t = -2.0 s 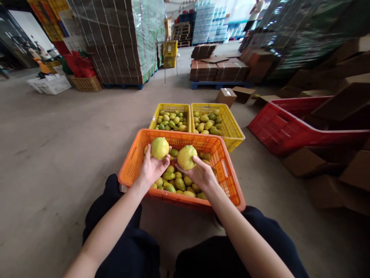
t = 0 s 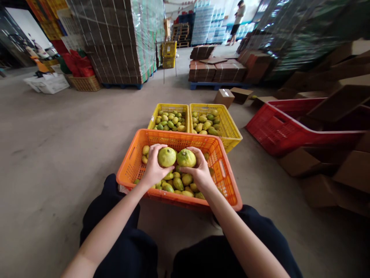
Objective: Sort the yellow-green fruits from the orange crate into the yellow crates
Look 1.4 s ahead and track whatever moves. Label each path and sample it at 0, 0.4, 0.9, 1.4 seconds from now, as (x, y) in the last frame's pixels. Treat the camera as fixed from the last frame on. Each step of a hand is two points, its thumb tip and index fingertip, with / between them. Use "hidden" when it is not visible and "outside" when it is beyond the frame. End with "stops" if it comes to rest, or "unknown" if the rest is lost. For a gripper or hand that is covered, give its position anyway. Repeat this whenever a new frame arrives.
round yellow-green fruit: (166, 157) (167, 157) (162, 150) (164, 149)
bumpy yellow-green fruit: (186, 158) (186, 158) (185, 155) (195, 156)
left hand: (172, 165)/(167, 148) (173, 165)/(168, 147) (161, 151)/(164, 139) (157, 142)/(168, 142)
right hand: (181, 166)/(187, 151) (180, 166)/(187, 150) (187, 155)/(188, 147) (206, 144)/(189, 147)

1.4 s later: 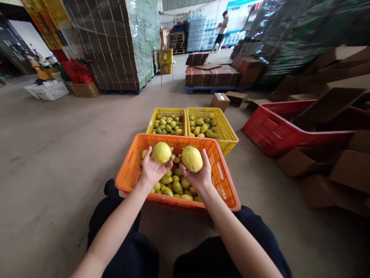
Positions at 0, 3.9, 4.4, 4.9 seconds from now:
left hand: (154, 147)/(165, 146) (146, 186)/(148, 188) unknown
right hand: (202, 147)/(186, 150) (211, 163)/(209, 158) (209, 164)/(209, 160) (213, 162)/(214, 160)

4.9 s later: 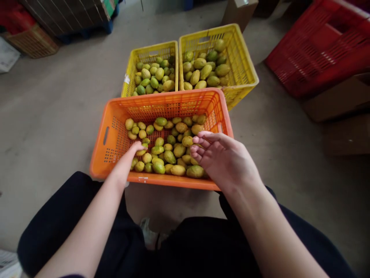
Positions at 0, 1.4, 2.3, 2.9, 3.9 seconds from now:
large bumpy green fruit: hidden (219, 153) (154, 170) (141, 181) (139, 184)
oval pale yellow-green fruit: (157, 150) (159, 144) (126, 169) (122, 176) (122, 176)
left hand: (153, 144)/(147, 147) (163, 148)/(158, 142) (115, 151)/(124, 163) (107, 164)/(127, 171) (108, 162)/(127, 174)
right hand: (204, 135)/(204, 133) (232, 116)/(219, 127) (153, 150)/(150, 154) (133, 181)/(135, 168) (132, 183)/(134, 171)

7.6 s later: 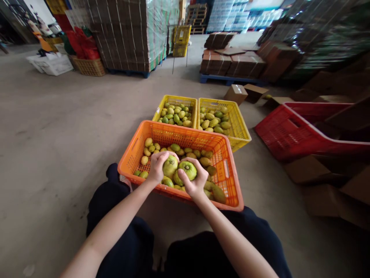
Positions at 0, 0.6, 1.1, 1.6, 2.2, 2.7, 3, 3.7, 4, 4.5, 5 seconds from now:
large bumpy green fruit: (186, 171) (192, 158) (193, 161) (191, 163) (191, 163) (191, 163) (190, 164) (188, 163) (186, 158) (187, 160) (192, 154)
oval pale yellow-green fruit: (170, 166) (167, 154) (170, 156) (169, 159) (170, 158) (170, 158) (170, 158) (167, 158) (166, 155) (167, 157) (164, 150)
left hand: (169, 153)/(175, 160) (165, 143)/(173, 141) (167, 145)/(171, 138) (167, 147)/(174, 145) (167, 146)/(175, 142) (169, 147)/(173, 144) (169, 147)/(173, 143) (166, 147)/(170, 144) (162, 147)/(169, 145) (162, 150)/(166, 150) (165, 147)/(161, 143)
right hand: (178, 169)/(181, 163) (197, 148)/(186, 149) (202, 149)/(191, 148) (196, 152)/(192, 149) (196, 152)/(192, 148) (195, 153)/(192, 149) (194, 153)/(191, 150) (191, 154)/(187, 149) (189, 153)/(187, 150) (190, 151)/(188, 154) (187, 155)/(197, 148)

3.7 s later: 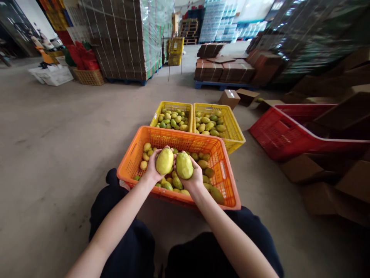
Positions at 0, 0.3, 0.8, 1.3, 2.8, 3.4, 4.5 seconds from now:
large bumpy green fruit: (184, 165) (182, 161) (183, 162) (188, 156) (187, 157) (187, 162) (176, 155)
oval pale yellow-green fruit: (164, 161) (163, 158) (164, 160) (161, 153) (166, 155) (163, 161) (144, 150)
left hand: (163, 151)/(167, 147) (159, 151)/(166, 149) (160, 154)/(164, 153) (162, 150)/(158, 147) (173, 160)/(165, 146) (161, 150)/(168, 145) (142, 141)/(148, 138)
right hand: (186, 156)/(183, 151) (185, 156)/(183, 152) (186, 154)/(184, 156) (183, 157)/(192, 151) (179, 163)/(188, 150) (188, 157)/(185, 151) (176, 141)/(177, 145)

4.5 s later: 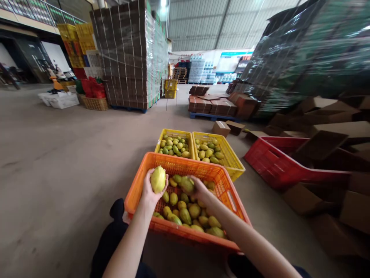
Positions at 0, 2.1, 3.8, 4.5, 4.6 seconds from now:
green fruit with pale patch: hidden hidden (207, 194) (224, 193) (222, 193)
right hand: (186, 171)/(187, 175) (210, 221)/(207, 214) (200, 197)/(204, 185) (216, 194)/(220, 184) (214, 195)/(218, 184)

